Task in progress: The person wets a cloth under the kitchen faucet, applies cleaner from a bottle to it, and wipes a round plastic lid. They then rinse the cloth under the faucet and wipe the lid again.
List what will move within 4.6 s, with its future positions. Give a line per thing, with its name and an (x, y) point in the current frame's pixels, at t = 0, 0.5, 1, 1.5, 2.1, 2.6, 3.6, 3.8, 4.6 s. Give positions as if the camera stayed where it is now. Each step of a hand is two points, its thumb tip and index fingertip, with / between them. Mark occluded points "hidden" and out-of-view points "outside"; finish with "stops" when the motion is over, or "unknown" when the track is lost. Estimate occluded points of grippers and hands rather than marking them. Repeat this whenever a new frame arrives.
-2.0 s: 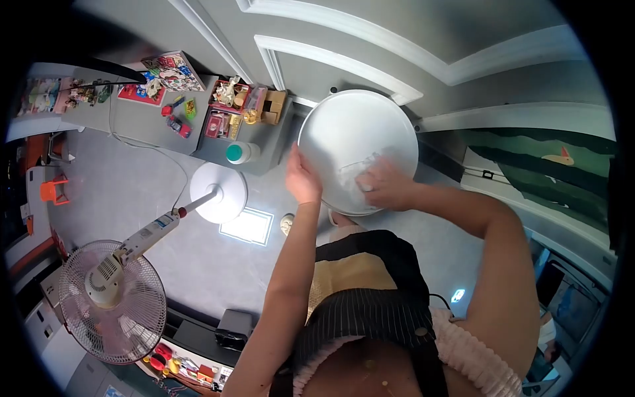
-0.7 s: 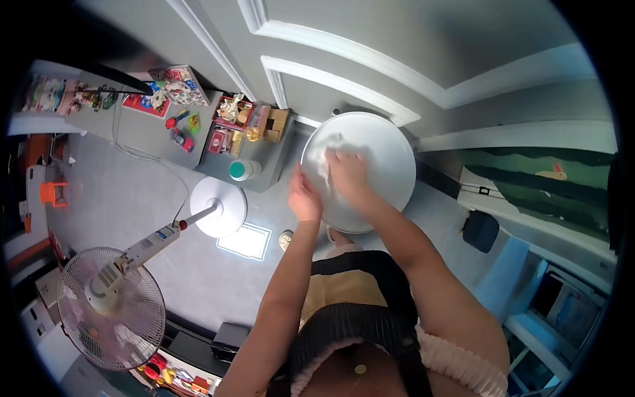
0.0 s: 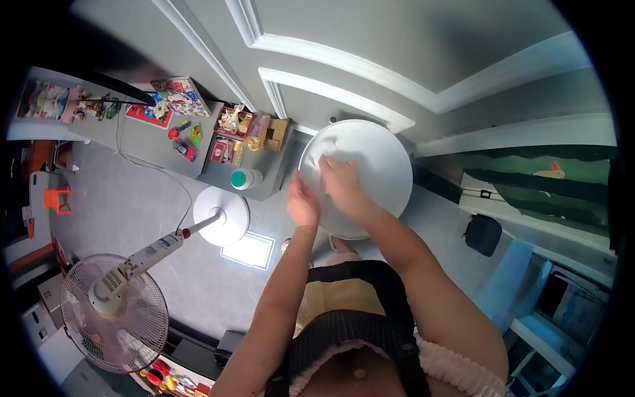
white cleaning cloth: (322, 155) (342, 168) (345, 180) (334, 156) (350, 185) (389, 169) (390, 166) (396, 163) (388, 171)
right hand: (329, 182)/(327, 168) (345, 181)/(343, 173) (349, 188)/(349, 183) (338, 171)/(343, 160) (352, 190)/(356, 180) (383, 167)/(390, 156) (389, 174)/(392, 163) (387, 173)/(392, 165) (380, 186)/(388, 173)

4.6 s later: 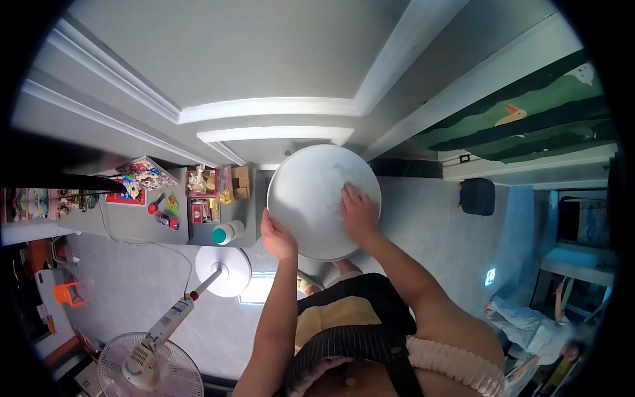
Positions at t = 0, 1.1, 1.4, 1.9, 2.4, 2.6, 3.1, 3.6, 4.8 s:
white cleaning cloth: (345, 185) (355, 174) (337, 239) (362, 191) (355, 223) (359, 201) (353, 217) (354, 211) (318, 239)
right hand: (342, 201)/(346, 186) (343, 190)/(352, 175) (329, 253)/(332, 251) (358, 207)/(362, 205) (349, 232)/(349, 230) (358, 213)/(358, 211) (355, 226)/(354, 225) (355, 223)/(356, 218) (318, 247)/(321, 243)

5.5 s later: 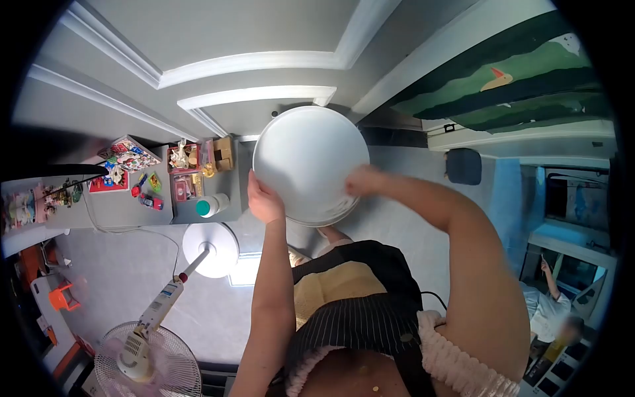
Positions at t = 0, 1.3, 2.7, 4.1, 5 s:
white cleaning cloth: (348, 189) (322, 202) (306, 170) (303, 170) (300, 170)
right hand: (347, 191)/(350, 190) (319, 208)/(319, 205) (298, 183)/(295, 156) (302, 172)/(297, 157) (312, 164)/(298, 157)

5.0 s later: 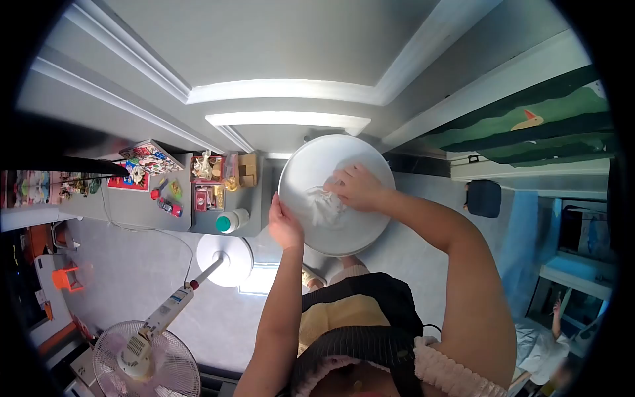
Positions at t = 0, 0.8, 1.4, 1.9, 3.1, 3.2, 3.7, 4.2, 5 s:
white cleaning cloth: (326, 201) (324, 202) (322, 163) (305, 161) (297, 176) (332, 158) (318, 155) (301, 161) (395, 157)
left hand: (281, 202)/(276, 194) (282, 202)/(276, 194) (281, 202)/(277, 194) (282, 201)/(278, 192) (276, 243)/(269, 229) (276, 242)/(269, 228) (281, 232)/(272, 218) (280, 231)/(272, 219) (286, 210)/(278, 199)
right hand: (340, 196)/(326, 188) (338, 197)/(324, 188) (316, 188)/(317, 161) (292, 183)/(302, 158) (320, 176)/(310, 165) (345, 164)/(340, 148) (326, 159)/(321, 153) (311, 161)/(316, 158) (399, 162)/(400, 166)

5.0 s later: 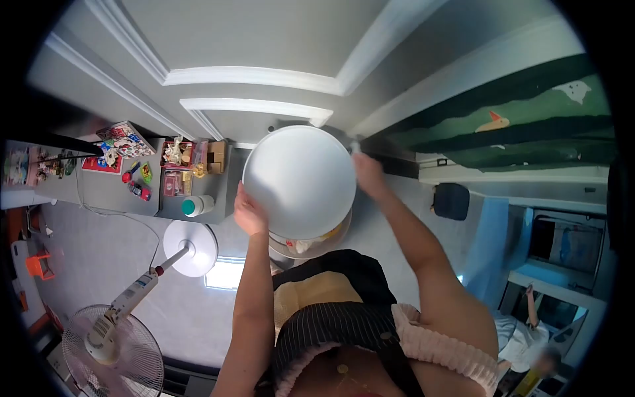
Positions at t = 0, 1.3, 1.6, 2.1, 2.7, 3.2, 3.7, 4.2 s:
white cleaning cloth: (355, 149) (347, 202) (278, 234) (272, 232) (243, 195) (247, 196) (302, 147) (300, 156)
left hand: (246, 193)/(240, 183) (246, 193)/(242, 183) (246, 192)/(240, 183) (220, 197)/(237, 182) (221, 197)/(231, 181) (253, 201)/(243, 181) (249, 199)/(241, 183) (248, 197)/(241, 185)
right hand: (359, 153)/(360, 158) (342, 218)/(342, 214) (289, 241)/(283, 235) (272, 236)/(270, 226) (242, 192)/(242, 185) (248, 191)/(244, 189) (303, 153)/(305, 151) (296, 159)/(304, 167)

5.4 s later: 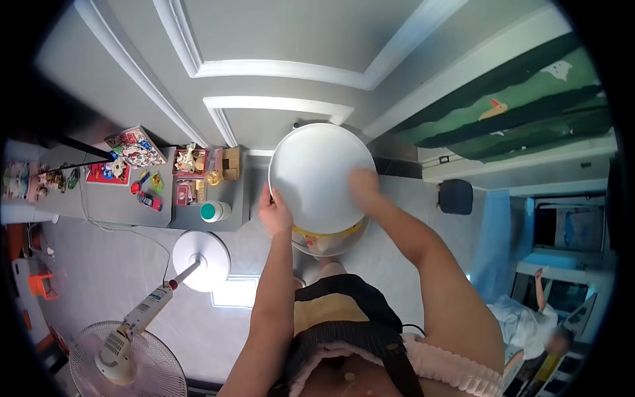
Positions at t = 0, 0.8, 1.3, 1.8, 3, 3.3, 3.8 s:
white cleaning cloth: (355, 175) (347, 168) (473, 269) (527, 239) (555, 248) (551, 254) (560, 206)
left hand: (275, 190)/(268, 183) (273, 189)/(269, 184) (307, 193)/(287, 185) (457, 213)/(456, 207) (515, 202)/(513, 202) (539, 208)/(537, 207) (540, 179)/(538, 178)
right hand: (353, 181)/(354, 179) (361, 163)/(350, 155) (477, 267)/(477, 262) (529, 242)/(530, 236) (556, 250)/(556, 248) (551, 257)/(551, 255) (561, 208)/(561, 206)

